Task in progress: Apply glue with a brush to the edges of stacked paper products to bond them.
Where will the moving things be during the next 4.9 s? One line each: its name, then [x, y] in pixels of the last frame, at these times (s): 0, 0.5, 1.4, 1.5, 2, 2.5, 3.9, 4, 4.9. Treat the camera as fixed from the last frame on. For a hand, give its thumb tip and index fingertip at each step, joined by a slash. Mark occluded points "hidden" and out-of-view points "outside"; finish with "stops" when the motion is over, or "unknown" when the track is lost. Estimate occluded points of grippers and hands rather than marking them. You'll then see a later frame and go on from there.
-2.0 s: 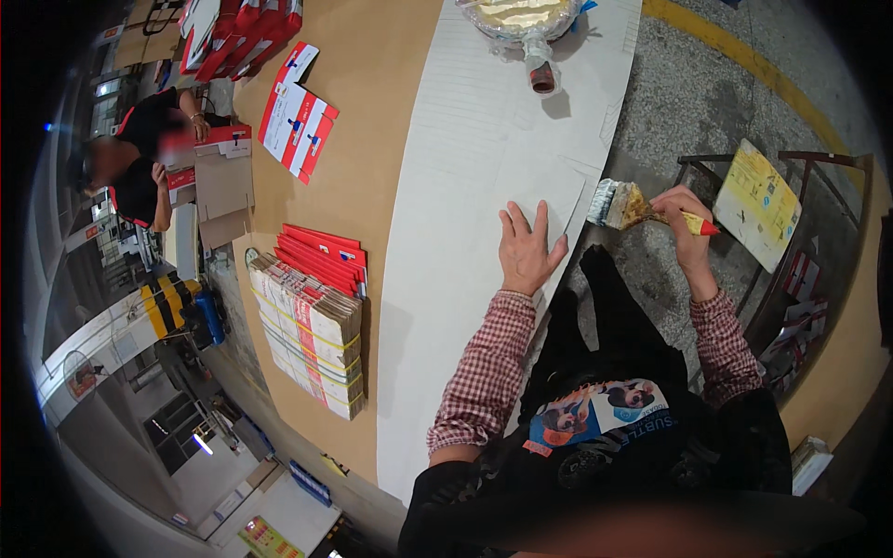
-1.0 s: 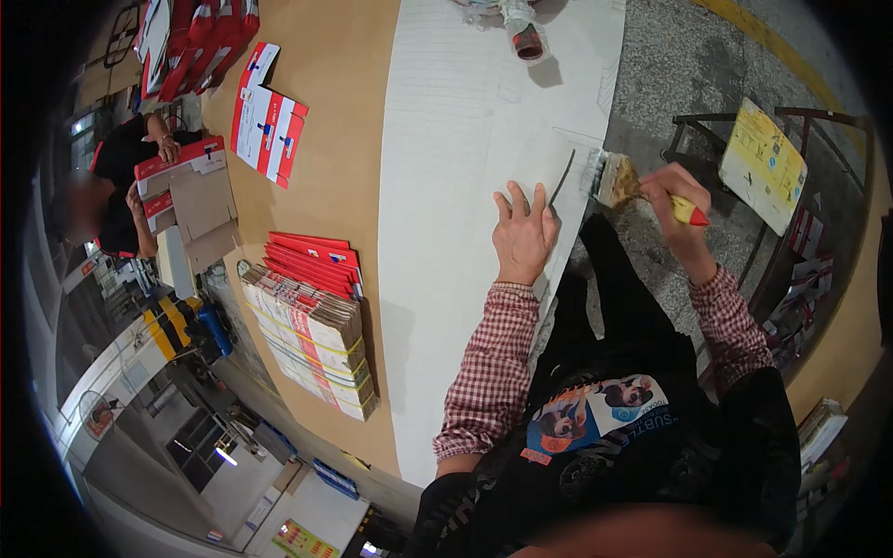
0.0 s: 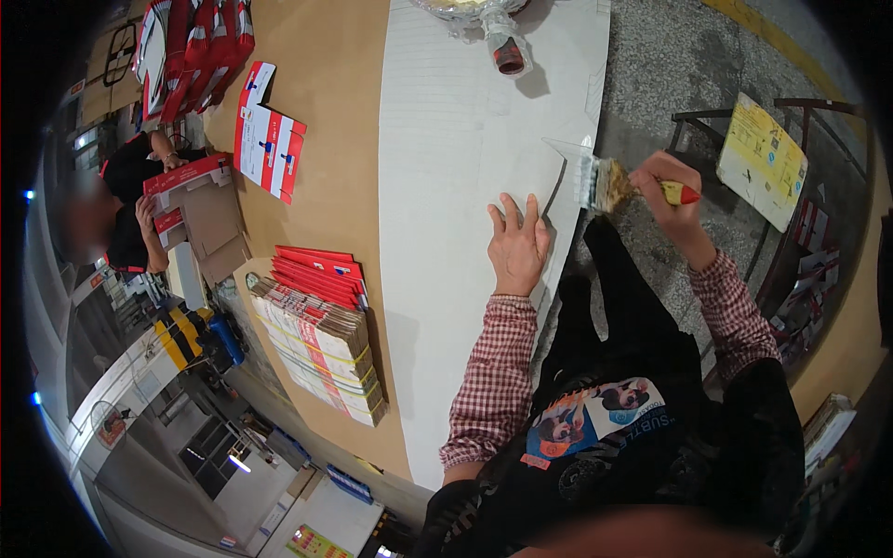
glue brush with yellow and red handle: [631, 187] [641, 208] [606, 279] [618, 273] [598, 297] [596, 319] [571, 345] [559, 366] [655, 153]
left hand: [537, 221]/[531, 195] [555, 240]/[520, 208] [548, 244]/[523, 211] [551, 269]/[515, 237] [523, 277]/[512, 251] [547, 303]/[511, 275] [522, 337]/[494, 313] [513, 335]/[492, 312] [524, 351]/[478, 334]
right hand: [641, 171]/[640, 180] [656, 202]/[654, 208] [613, 280]/[612, 283] [623, 278]/[625, 281] [604, 300]/[604, 302] [600, 325]/[601, 327] [573, 352]/[575, 353] [562, 371]/[564, 371] [682, 155]/[682, 138]

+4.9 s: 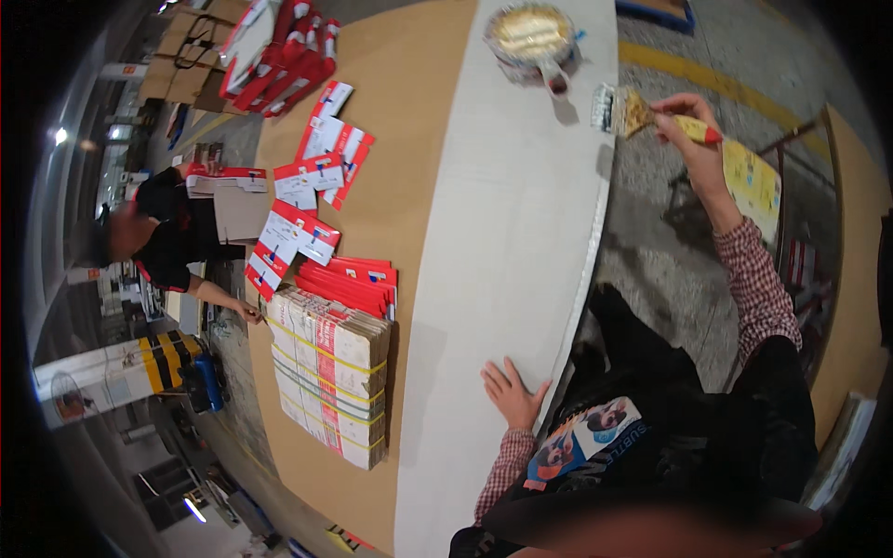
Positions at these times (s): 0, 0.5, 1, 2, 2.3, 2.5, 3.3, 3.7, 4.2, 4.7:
glue brush with yellow and red handle: [650, 119] [522, 26] [521, 15] [639, 31] [644, 284] [619, 365] [602, 371] [599, 372] [589, 388] [578, 409]
right hand: [665, 113]/[663, 108] [511, 25]/[515, 17] [510, 13]/[515, 7] [657, 16]/[648, 13] [680, 270]/[665, 273] [632, 361]/[628, 363] [606, 371]/[607, 374] [607, 371]/[607, 372] [593, 390]/[594, 388] [582, 412]/[583, 412]

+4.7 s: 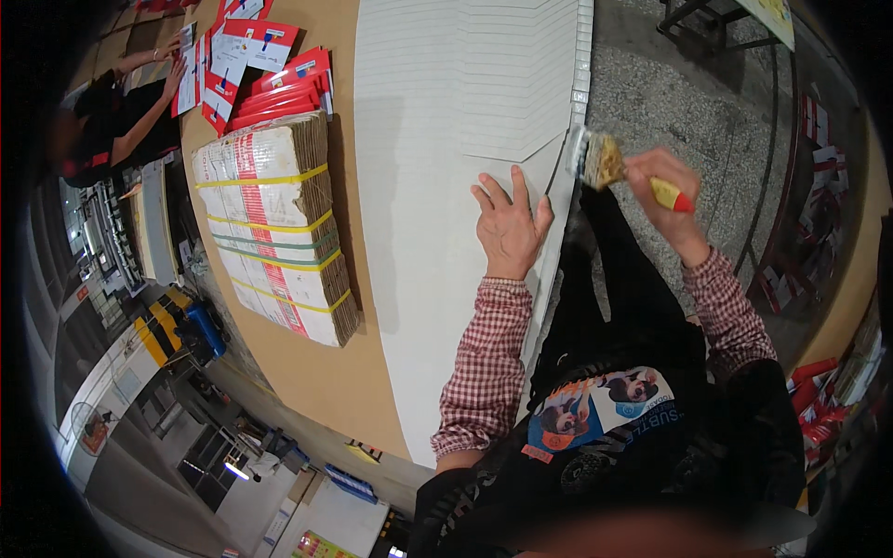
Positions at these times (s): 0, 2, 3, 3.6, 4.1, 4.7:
glue brush with yellow and red handle: [625, 169] [592, 280] [581, 319] [570, 334] [567, 351] [556, 365]
left hand: [544, 199]/[513, 165] [525, 274]/[503, 248] [518, 308]/[497, 284] [523, 343]/[488, 320] [507, 340]/[489, 317] [509, 359]/[484, 341]
right hand: [632, 172]/[634, 173] [598, 290]/[601, 288] [585, 325]/[587, 324] [572, 340]/[575, 339] [569, 355]/[571, 353] [559, 369]/[562, 368]

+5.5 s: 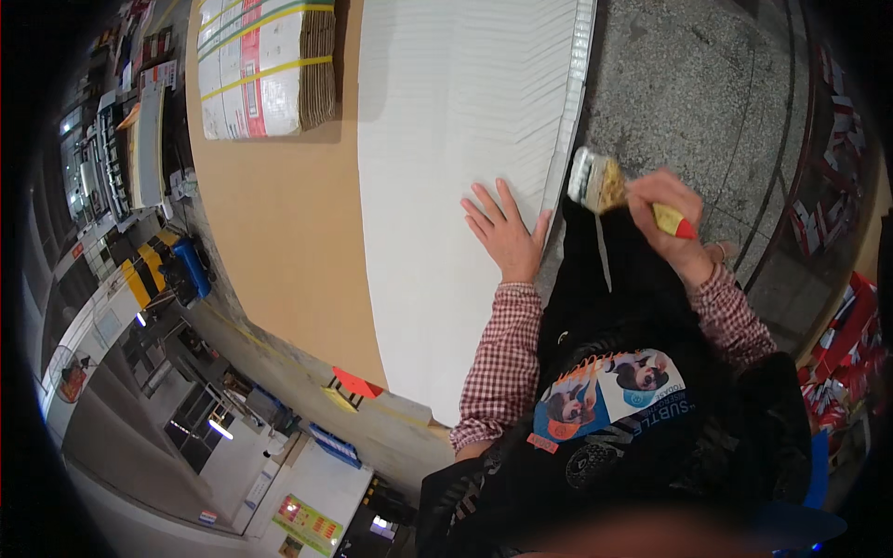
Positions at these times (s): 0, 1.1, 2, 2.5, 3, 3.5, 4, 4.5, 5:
glue brush with yellow and red handle: [628, 194] [631, 221] [606, 228] [599, 266] [598, 273] [594, 299] [576, 299] [579, 316] [571, 317]
left hand: [544, 210]/[498, 182] [544, 232]/[494, 202] [529, 223]/[510, 197] [543, 238]/[510, 208] [528, 252]/[507, 226] [546, 275]/[511, 246] [516, 276]/[500, 252] [528, 294]/[487, 272] [512, 287]/[495, 266]
right hand: [632, 197]/[635, 196] [635, 237]/[635, 225] [615, 231]/[614, 229] [608, 270]/[607, 269] [605, 277]/[605, 275] [602, 302]/[602, 301] [582, 303]/[580, 303] [586, 321]/[587, 320] [576, 322]/[576, 320]

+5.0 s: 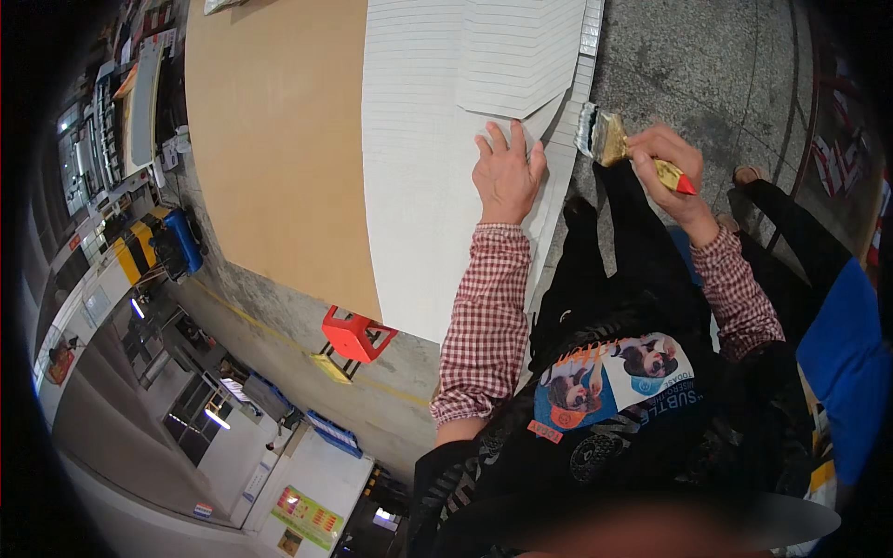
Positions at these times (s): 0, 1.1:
glue brush with yellow and red handle: [629, 146] [615, 167]
left hand: [537, 145]/[513, 122] [523, 174]/[506, 148]
right hand: [638, 152]/[637, 151] [623, 175]/[624, 174]

